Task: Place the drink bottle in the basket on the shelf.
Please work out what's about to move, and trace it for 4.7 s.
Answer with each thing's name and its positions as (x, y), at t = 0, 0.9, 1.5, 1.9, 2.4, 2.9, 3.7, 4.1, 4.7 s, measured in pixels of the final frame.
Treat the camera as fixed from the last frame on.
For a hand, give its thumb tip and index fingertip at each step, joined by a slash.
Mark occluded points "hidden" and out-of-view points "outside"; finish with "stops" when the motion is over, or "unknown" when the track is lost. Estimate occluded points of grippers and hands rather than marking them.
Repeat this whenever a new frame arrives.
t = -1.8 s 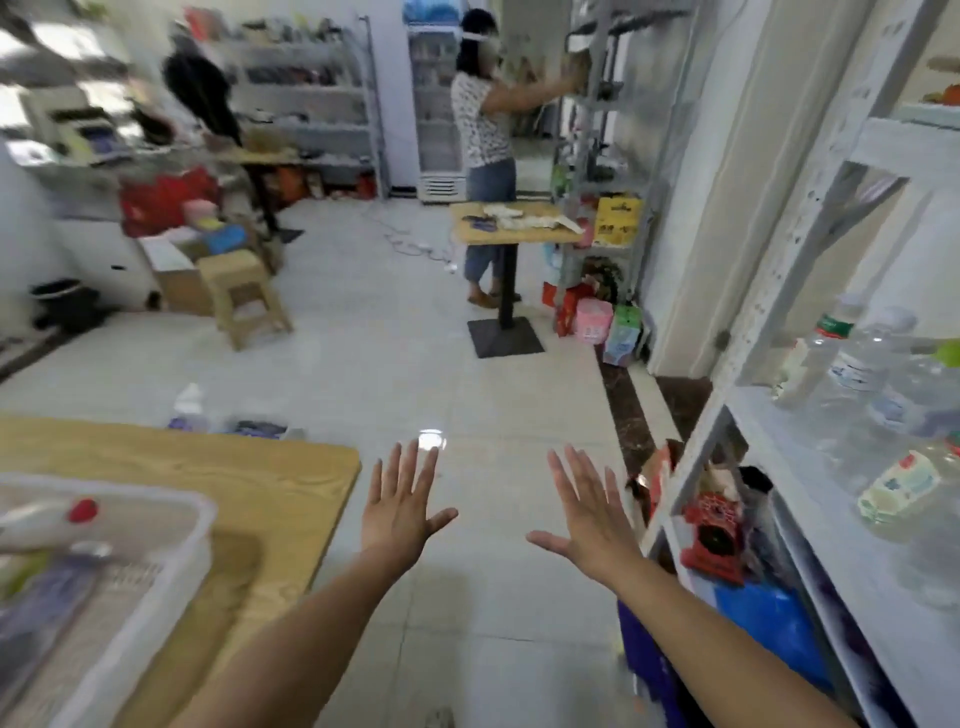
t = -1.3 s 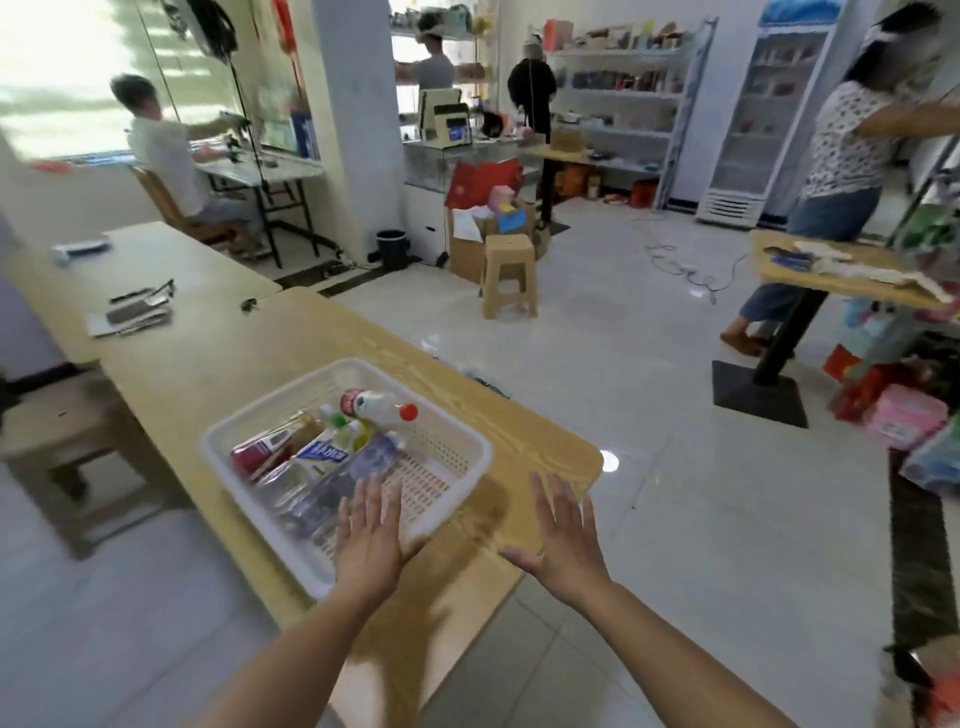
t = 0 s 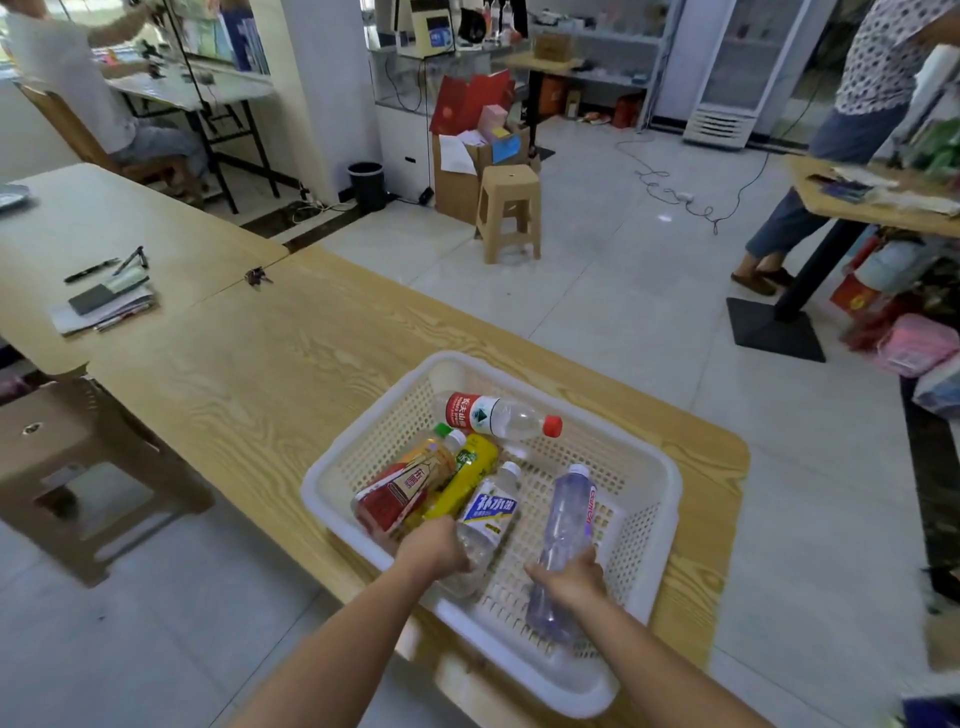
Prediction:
clear bottle with blue and yellow label: (483, 525) (503, 542) (628, 493) outside outside hidden hidden hidden hidden
purple-tinted Ganten bottle: (564, 549) (547, 566) (680, 507) outside hidden hidden hidden hidden hidden
left hand: (473, 562)/(452, 534) (492, 591)/(477, 575) (618, 572)/(603, 519) outside outside unknown
right hand: (524, 561)/(587, 545) (512, 573)/(545, 585) (637, 538)/(649, 528) outside unknown

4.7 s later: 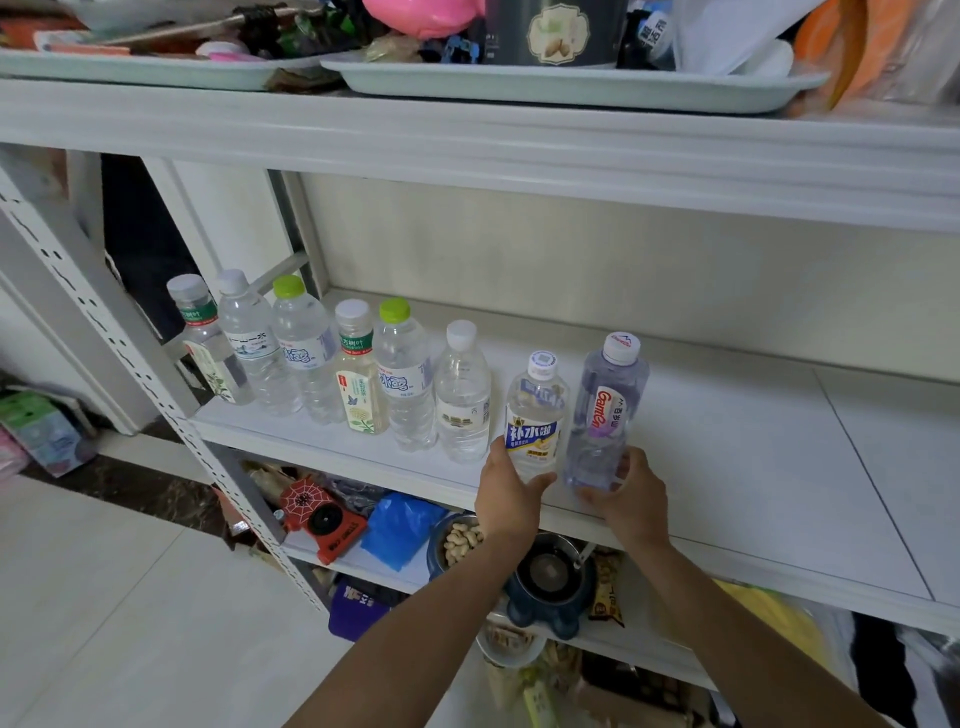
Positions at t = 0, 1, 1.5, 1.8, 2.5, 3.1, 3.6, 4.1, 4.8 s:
purple-tinted Ganten bottle: (605, 416) (581, 416) stops
left hand: (556, 473)/(517, 444) (532, 498)/(476, 455) outside outside unknown
right hand: (567, 485)/(607, 455) (576, 515)/(613, 478) outside/(541, 653) outside unknown

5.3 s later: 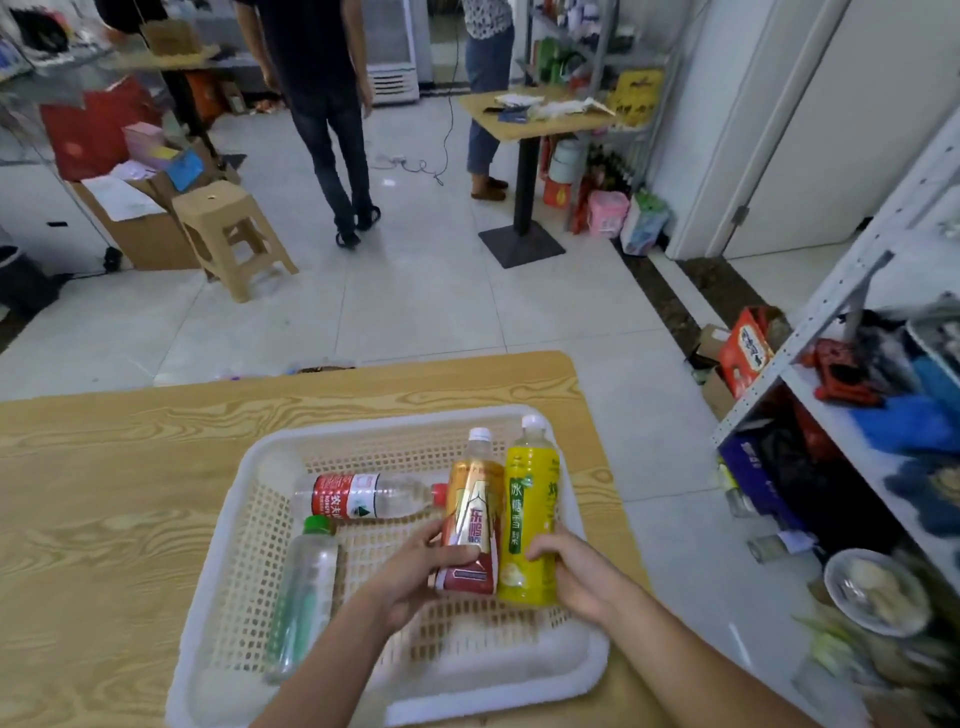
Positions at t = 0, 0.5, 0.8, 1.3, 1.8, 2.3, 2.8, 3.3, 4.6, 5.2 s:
gold and red drink bottle: (471, 515) (741, 469) outside outside outside outside outside outside outside hidden
yellow drink bottle: (530, 513) (788, 488) outside outside outside outside outside outside hidden hidden
left hand: (483, 566)/(476, 525) (743, 530)/(710, 477) outside outside outside outside outside outside (885, 519)/(785, 431) (476, 590)/(398, 557)
right hand: (512, 563)/(501, 528) (752, 522)/(744, 479) outside outside outside outside outside outside outside (543, 539)/(543, 453)

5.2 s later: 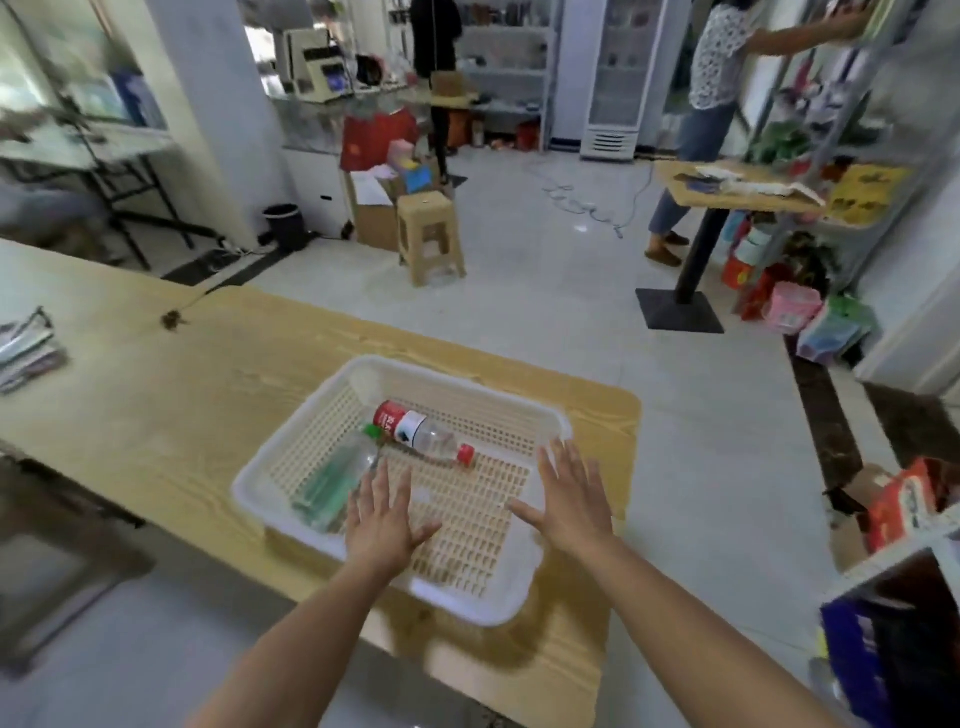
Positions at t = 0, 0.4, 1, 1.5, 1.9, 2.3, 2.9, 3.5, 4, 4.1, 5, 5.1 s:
clear bottle with green cap and label: (336, 479) (336, 479) (346, 465) (345, 464) (362, 471) (375, 485) (398, 503) (422, 511) (402, 502) (400, 501) (889, 660) outside
water bottle with red cap and label: (417, 432) (417, 432) (409, 423) (426, 436) (453, 534) (454, 527) (441, 511) (447, 510) (451, 517) (447, 514) outside outside
left hand: (441, 513)/(400, 462) (374, 484)/(323, 457) (317, 487)/(313, 462) (321, 486)/(313, 462) (359, 478)/(334, 463) (384, 486)/(358, 472) (377, 500)/(374, 487) (420, 537)/(401, 505) (401, 532)/(388, 509) (402, 532)/(392, 515) outside/(902, 713) outside
right hand: (505, 497)/(541, 438) (455, 479)/(479, 430) (444, 450)/(443, 414) (478, 451)/(458, 420) (494, 475)/(486, 457) (420, 506)/(452, 537) (428, 521)/(466, 522) (415, 536)/(443, 542) (422, 545)/(447, 550) (420, 536)/(443, 546) outside outside

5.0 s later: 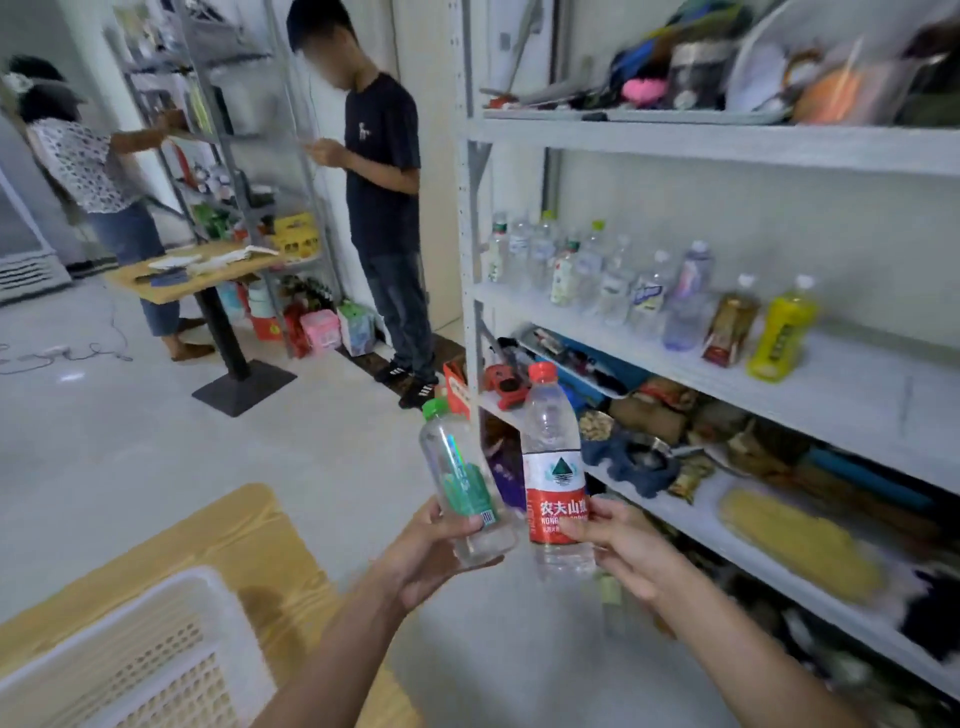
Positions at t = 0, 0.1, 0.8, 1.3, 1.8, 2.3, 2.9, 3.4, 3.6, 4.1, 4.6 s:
clear bottle with green cap and label: (463, 483) (533, 473) (755, 392) (831, 360) (855, 355) (849, 356) (844, 354) (848, 351) (849, 351) (849, 351) hidden
water bottle with red cap and label: (555, 474) (623, 466) (859, 401) (902, 370) (923, 355) (920, 362) (910, 358) (909, 357) (909, 357) (909, 357) hidden
left hand: (495, 529)/(492, 498) (558, 520)/(553, 492) (770, 434)/(763, 410) (836, 399)/(818, 373) (855, 393)/(842, 358) (850, 395)/(832, 352) (838, 386)/(817, 359) (836, 384)/(812, 345) (820, 395)/(797, 361) (648, 470)/(590, 436) (481, 490)/(421, 484)
right hand: (556, 534)/(554, 507) (618, 525)/(611, 496) (823, 438)/(830, 438) (860, 408)/(893, 417) (879, 410)/(917, 394) (871, 414)/(908, 387) (870, 414)/(895, 385) (873, 413)/(891, 388) (889, 430)/(930, 398) (713, 497)/(714, 437) (530, 467)/(518, 403)

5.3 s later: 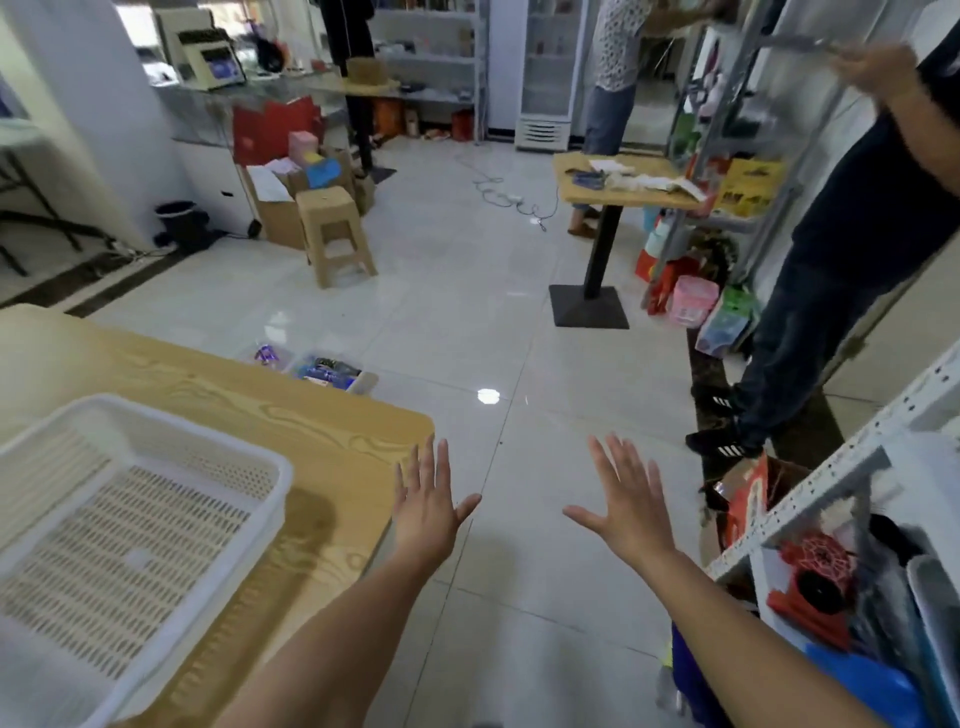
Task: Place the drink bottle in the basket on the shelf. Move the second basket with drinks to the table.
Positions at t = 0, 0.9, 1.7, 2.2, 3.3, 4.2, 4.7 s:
white basket full of assorted bottles: (330, 375) (330, 375) (330, 375) (330, 375) (337, 384) (358, 389) (360, 392)
left hand: (475, 479)/(439, 462) (419, 283)/(381, 273) (324, 281)/(286, 273) (303, 322)/(278, 328) (301, 406)/(278, 404) (335, 396)/(315, 392) (317, 392)/(310, 377)
right hand: (565, 502)/(596, 433) (470, 273)/(477, 241) (370, 249)/(369, 231) (348, 306)/(345, 286) (356, 387)/(363, 392) (374, 371)/(376, 355) (374, 374)/(373, 356)

